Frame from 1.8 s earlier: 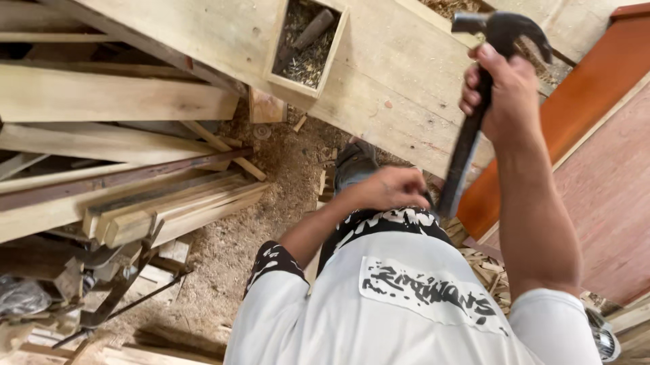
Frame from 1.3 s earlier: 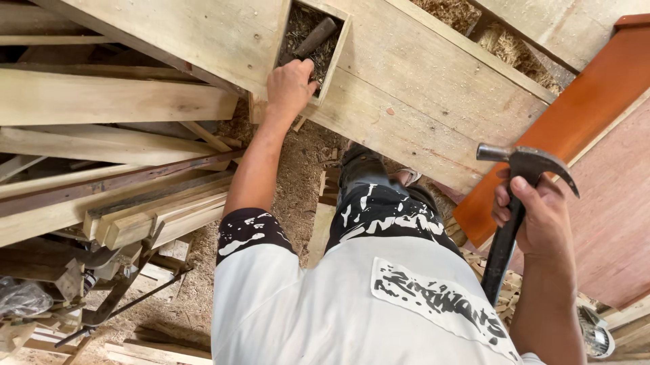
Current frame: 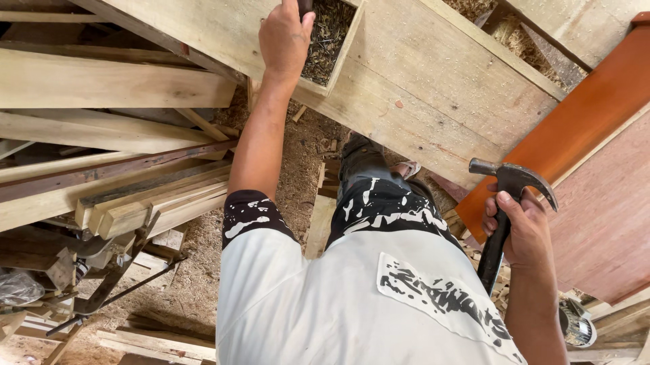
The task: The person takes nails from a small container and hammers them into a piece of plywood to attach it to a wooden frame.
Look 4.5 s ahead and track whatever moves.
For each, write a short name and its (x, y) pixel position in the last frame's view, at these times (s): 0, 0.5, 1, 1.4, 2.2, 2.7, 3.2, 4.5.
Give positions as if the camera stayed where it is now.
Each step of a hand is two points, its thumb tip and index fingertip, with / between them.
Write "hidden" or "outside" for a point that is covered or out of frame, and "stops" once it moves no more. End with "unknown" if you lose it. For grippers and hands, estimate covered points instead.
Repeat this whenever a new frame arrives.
black claw hammer: (504, 213) (499, 219) (498, 218) (494, 219) (481, 227) (460, 251) (488, 295) (570, 247)
left hand: (314, 14)/(300, 4) (318, 40)/(318, 41) (314, 51)/(312, 54) (326, 61)/(323, 58) (339, 53)/(341, 59) (375, 72)/(371, 78) (472, 164)/(479, 170) (489, 118)/(477, 115)
right hand: (503, 195)/(496, 187) (498, 199)/(492, 193) (496, 200)/(491, 195) (493, 201)/(488, 197) (483, 210)/(479, 205) (470, 239)/(468, 227) (515, 300)/(512, 288) (602, 237)/(606, 238)

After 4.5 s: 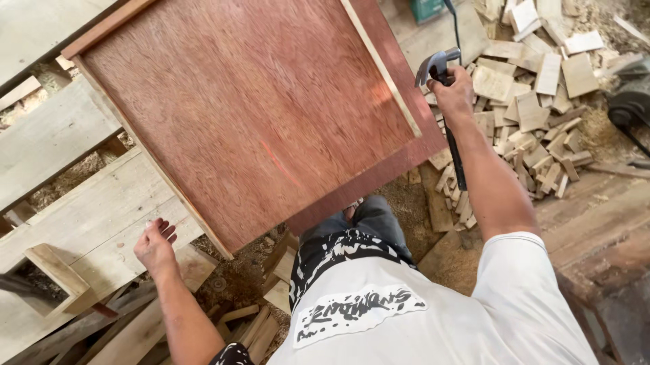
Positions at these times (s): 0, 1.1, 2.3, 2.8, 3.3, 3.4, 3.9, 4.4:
black claw hammer: (447, 112) (425, 105) (425, 105) (425, 105) (425, 105) (425, 105) (423, 103) (437, 97)
wooden drawer frame with plywood panel: (249, 106) (269, 118) (214, 32) (219, 36) (223, 73) (223, 73) (245, 102) (259, 116)
left hand: (148, 224)/(161, 221) (142, 164)/(153, 172) (60, 54)/(80, 71) (74, 52)/(94, 66) (201, 118)/(178, 100) (274, 155)/(246, 121) (281, 149)/(253, 125) (275, 153)/(238, 129)
right hand: (428, 83)/(438, 76) (335, 34)/(343, 52) outside outside outside (420, 39)/(424, 46) (413, 96)/(427, 82) (420, 90)/(431, 75)

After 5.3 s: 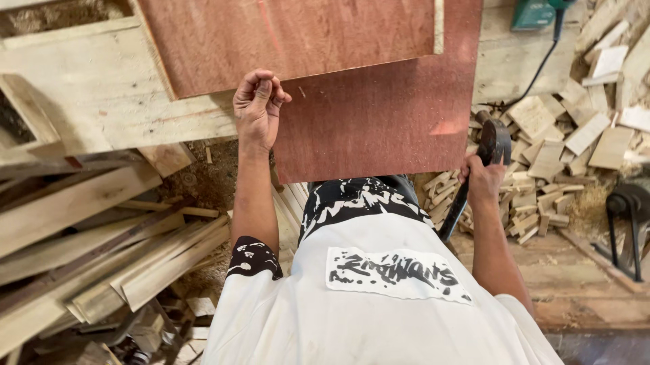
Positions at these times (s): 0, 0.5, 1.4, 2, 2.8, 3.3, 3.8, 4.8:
black claw hammer: (479, 170) (397, 146) (353, 144) (330, 139) (241, 97) (241, 95) (240, 90) (224, 86)
small nail: hidden (212, 90) (216, 58) (221, 54) (224, 55) (227, 57) (232, 55) (225, 56)
left hand: (266, 78)/(267, 72) (208, 91)/(201, 84) (220, 55)/(218, 49) (222, 53)/(221, 48) (226, 55)/(225, 50) (229, 58)/(227, 51) (234, 56)/(230, 51) (227, 62)/(223, 54)
right hand: (468, 155)/(468, 159) (390, 140)/(394, 140) (348, 142)/(355, 139) (328, 136)/(334, 134) (242, 95)/(253, 87) (241, 95)/(250, 82) (235, 86)/(252, 78) (233, 91)/(233, 72)

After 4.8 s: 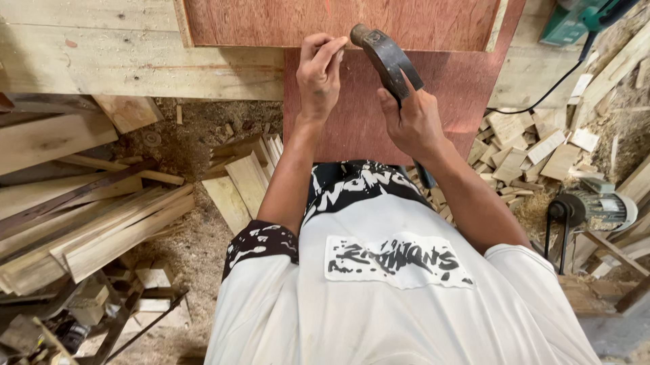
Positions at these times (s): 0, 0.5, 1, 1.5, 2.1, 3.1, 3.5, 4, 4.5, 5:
left hand: (342, 49)/(347, 40) (334, 48)/(337, 41) (339, 47)/(340, 42) (348, 51)/(341, 47) (346, 54)/(342, 48) (331, 54)/(337, 49) (331, 54)/(338, 50) (330, 55)/(335, 50) (320, 68)/(329, 49) (321, 67)/(330, 50)
right hand: (381, 94)/(387, 73) (374, 95)/(382, 71) (377, 102)/(387, 88) (382, 96)/(390, 81) (370, 95)/(384, 85) (374, 87)/(387, 68) (371, 89)/(381, 73) (375, 97)/(388, 86) (385, 103)/(395, 76) (376, 98)/(386, 81)

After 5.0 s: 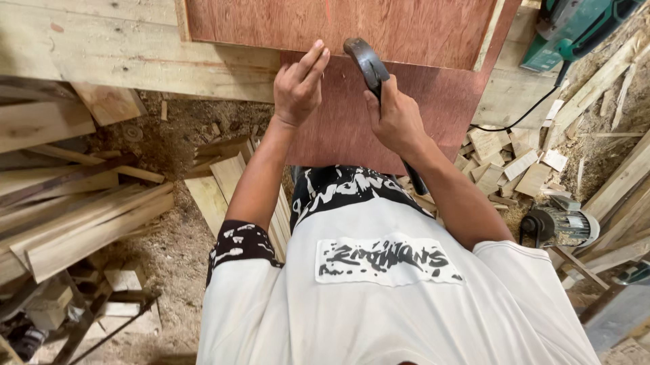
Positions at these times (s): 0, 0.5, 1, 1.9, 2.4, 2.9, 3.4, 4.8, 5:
black claw hammer: (384, 99) (392, 92) (382, 96) (416, 107) (369, 172) (326, 167) (314, 166) (303, 162) (305, 157)
left hand: (314, 67)/(324, 51) (314, 63)/(326, 47) (315, 66)/(327, 49) (313, 65)/(327, 48) (305, 91)/(310, 67) outside outside outside outside
right hand: (367, 99)/(376, 84) (376, 101)/(382, 83) (369, 95)/(381, 83) (396, 115)/(400, 100) (350, 175)/(359, 175) (318, 177)/(319, 173) (305, 173)/(309, 168) (297, 168)/(300, 163) (302, 165)/(303, 163)

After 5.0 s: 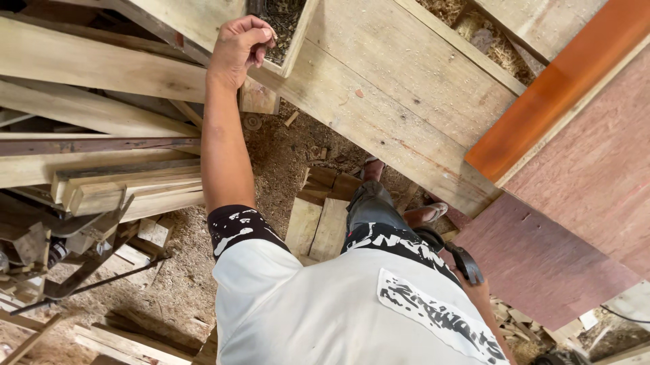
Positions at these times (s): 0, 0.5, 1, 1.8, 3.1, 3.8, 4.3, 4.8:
black claw hammer: (457, 261) (464, 267) (482, 278) (477, 285) (487, 279) (524, 269) (558, 269) (529, 239)
small nail: (273, 35) (341, 107) (482, 180) (509, 175) (511, 180) (511, 182) (514, 183) (516, 185)
left hand: (267, 31)/(269, 34) (339, 94)/(343, 86) (480, 174)/(484, 175) (511, 173)/(514, 173) (512, 179)/(513, 177) (511, 180)/(514, 179) (513, 182)/(516, 180) (513, 185)/(519, 182)
right hand: (452, 266)/(450, 262) (457, 270)/(461, 270) (471, 273)/(475, 274) (469, 277)/(470, 278) (478, 269)/(480, 272) (521, 254)/(527, 248) (554, 251)/(563, 241) (528, 221)/(535, 217)

